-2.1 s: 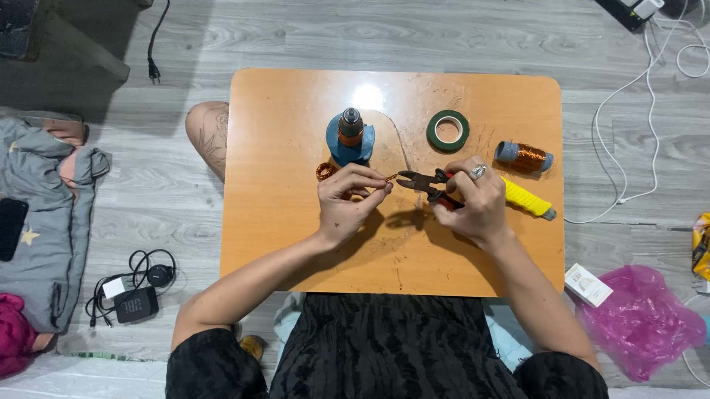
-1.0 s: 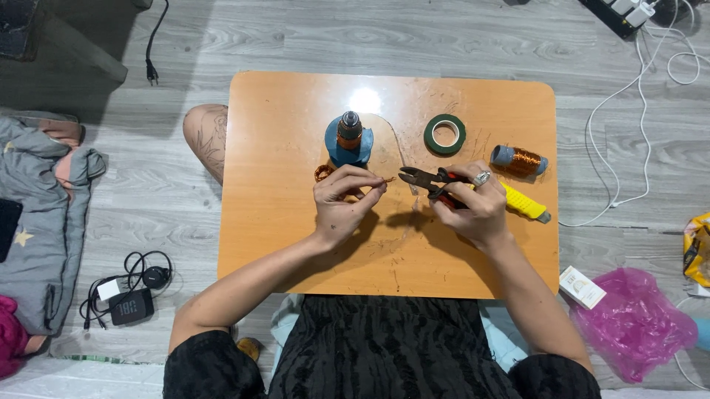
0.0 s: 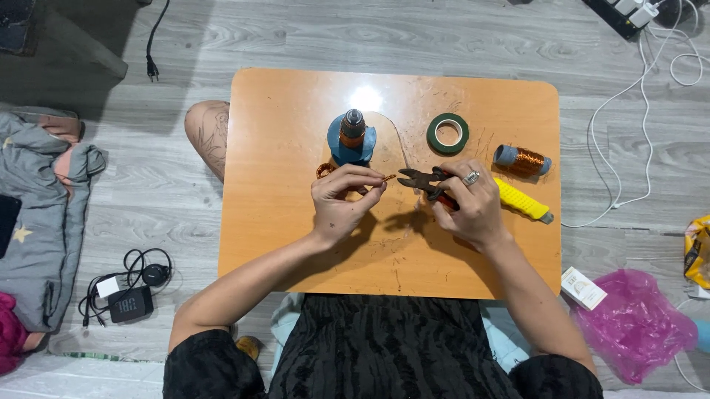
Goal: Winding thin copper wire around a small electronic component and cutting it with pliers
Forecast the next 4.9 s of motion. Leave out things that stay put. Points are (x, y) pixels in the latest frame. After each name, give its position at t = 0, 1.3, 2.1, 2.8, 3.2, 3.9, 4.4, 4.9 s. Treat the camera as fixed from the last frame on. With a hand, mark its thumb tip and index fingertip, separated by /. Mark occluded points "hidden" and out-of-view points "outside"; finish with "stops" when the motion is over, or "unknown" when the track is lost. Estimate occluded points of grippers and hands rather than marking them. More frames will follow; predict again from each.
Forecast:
red and black cutting pliers: (430, 184) (429, 188) (426, 188) (425, 187) (444, 172) (431, 167) stops
short twisted copper wire piece: (389, 177) (393, 180) (391, 181) (390, 175) (405, 188) (402, 185) (408, 187) (414, 190)
left hand: (384, 184)/(383, 180) (389, 188)/(386, 180) (390, 188)/(385, 181) (390, 182)/(385, 172) (397, 193)/(402, 189) (396, 182)/(398, 186) (398, 189)/(401, 192) (400, 187)/(412, 193)
right hand: (436, 189)/(443, 189) (435, 185)/(452, 202) (424, 194)/(442, 203) (425, 192)/(445, 201) (444, 178)/(457, 190) (432, 178)/(444, 179) (428, 177)/(441, 175) (430, 180)/(438, 174)

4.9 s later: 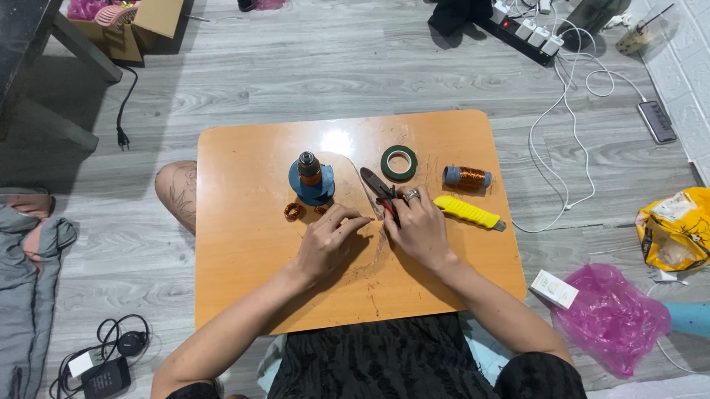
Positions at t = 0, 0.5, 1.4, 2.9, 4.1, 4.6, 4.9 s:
short twisted copper wire piece: (371, 219) (371, 224) (366, 225) (356, 228) stops
small copper wire coil: (294, 212) (294, 212) (294, 212) (292, 214) hidden (362, 236) (363, 233)
left hand: (358, 218)/(370, 222) (363, 220)/(368, 225) (362, 219)/(360, 223) (274, 217)/(268, 211) (323, 226)/(327, 218) (369, 245)/(373, 232) (375, 241)/(372, 225)
right hand: (388, 209)/(395, 203) (371, 224)/(369, 220) (373, 227)/(373, 229) (372, 221)/(369, 213) (372, 226)/(369, 221) (376, 238)/(368, 222) (371, 243)/(371, 225)

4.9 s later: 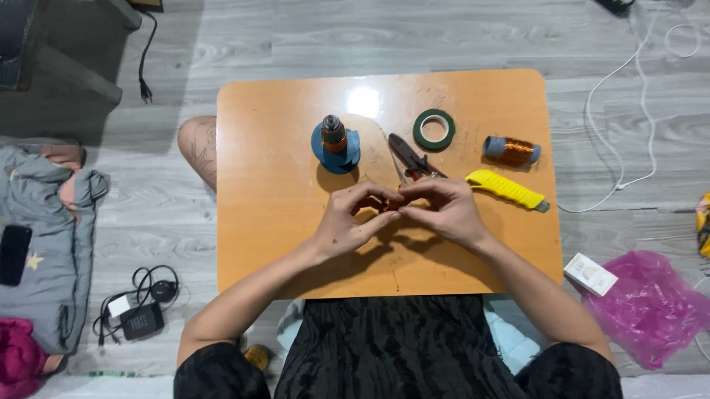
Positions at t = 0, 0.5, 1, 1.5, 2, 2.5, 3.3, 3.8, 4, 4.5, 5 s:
small copper wire coil: (389, 205) (395, 201) (396, 198) hidden hidden hidden (406, 183) (397, 197) (398, 197) (395, 198) (393, 198)
small copper wire coil: hidden (387, 204) (382, 200) hidden hidden hidden (378, 183) (378, 184) (377, 184) (374, 197) (380, 197)
left hand: (402, 215)/(400, 197) (397, 210)/(393, 186) (397, 204)/(394, 193) (391, 205)/(397, 197) (392, 200)/(399, 198) (388, 196)/(394, 190) (371, 182)/(379, 168) (369, 178)/(381, 171) (368, 176)/(379, 170) (389, 199)/(389, 188) (391, 198)/(395, 187)
right hand: (397, 215)/(399, 196) (405, 211)/(409, 196) (395, 216)/(401, 196) (385, 213)/(397, 205) (384, 209)/(397, 206) (392, 203)/(398, 201) (403, 197)/(412, 187) (394, 208)/(405, 195) (393, 211)/(407, 202) (394, 209)/(400, 205) (396, 207)/(400, 203)

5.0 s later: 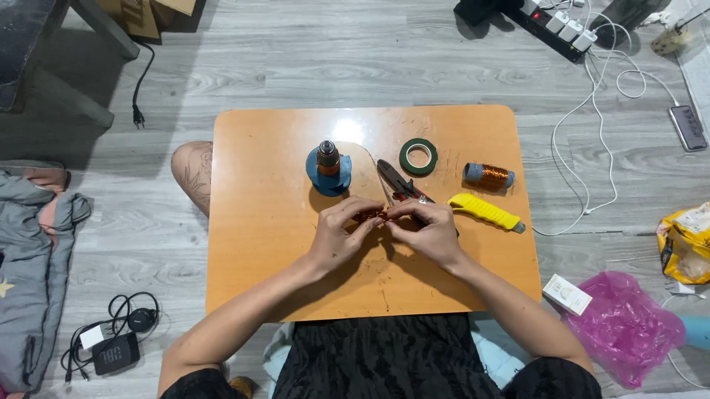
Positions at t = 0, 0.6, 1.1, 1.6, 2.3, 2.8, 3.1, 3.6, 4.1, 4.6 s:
small copper wire coil: (384, 216) (378, 214) (383, 215) (383, 213) (385, 215) (384, 211) (390, 219) (400, 212) hidden hidden
left hand: (382, 216)/(386, 205) (384, 220)/(384, 205) (378, 215)/(382, 195) (383, 223)/(379, 203) (380, 220)/(377, 203) (380, 221)/(378, 208) (382, 228)/(384, 217) (371, 220)/(375, 212) (372, 221)/(381, 215) (340, 179)/(320, 152)
right hand: (387, 225)/(391, 220) (384, 219)/(388, 216) (389, 222)/(392, 220) (386, 222)/(389, 221) (391, 220)/(396, 220) (382, 226)/(392, 214) (381, 228)/(387, 214) (388, 217)/(393, 201) (397, 214)/(395, 207) (388, 232)/(386, 222)

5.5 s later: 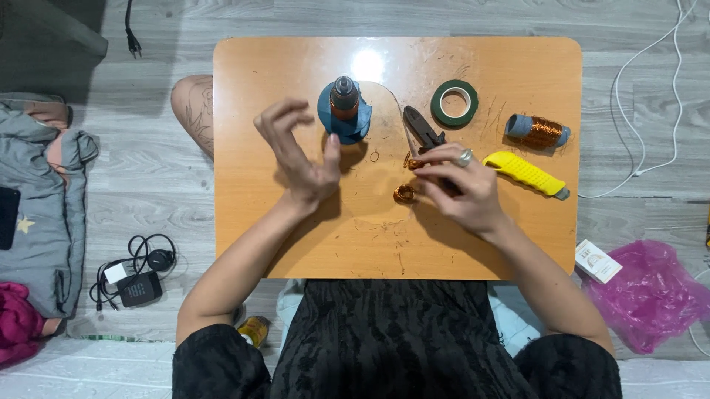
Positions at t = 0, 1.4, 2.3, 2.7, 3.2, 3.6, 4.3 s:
small copper wire coil: (414, 164) (408, 180) (409, 179) (429, 169) (435, 157) (447, 157) (441, 168)
left hand: (338, 133)/(320, 115) (405, 180)/(409, 176) (401, 172)/(402, 174) (395, 168)/(396, 169) (393, 167)/(394, 169) (390, 164)/(391, 166) (375, 156)/(378, 158)
right hand: (416, 177)/(414, 173) (408, 192)/(412, 180) (417, 185)/(413, 175) (427, 173)/(432, 160) (448, 165)/(449, 153) (454, 164)/(443, 143) (441, 179)/(438, 150)

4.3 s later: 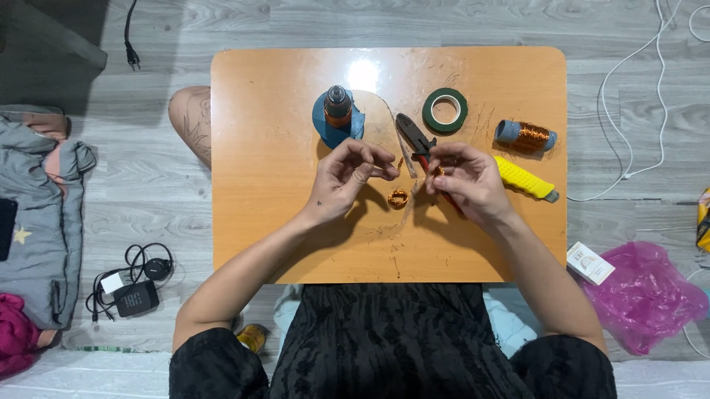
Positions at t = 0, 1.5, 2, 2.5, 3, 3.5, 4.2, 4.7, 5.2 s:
small copper wire coil: (436, 172) (422, 190) (459, 146) (436, 179) (475, 137) (501, 192) (497, 221) (518, 218) (566, 187)
left hand: (371, 160)/(373, 162) (336, 149)/(337, 158) (336, 153)/(337, 162) (295, 130)/(299, 139) (286, 129)/(286, 136) (287, 141)/(278, 140) (263, 164)/(262, 175) (214, 158)/(212, 168) (211, 194)/(206, 194)
right hand: (437, 182)/(433, 155) (422, 204)/(421, 188) (460, 151)/(463, 135) (434, 189)/(433, 173) (479, 143)/(481, 127) (504, 207)/(504, 188) (499, 234)/(494, 215) (516, 231)/(519, 212) (566, 194)/(574, 176)

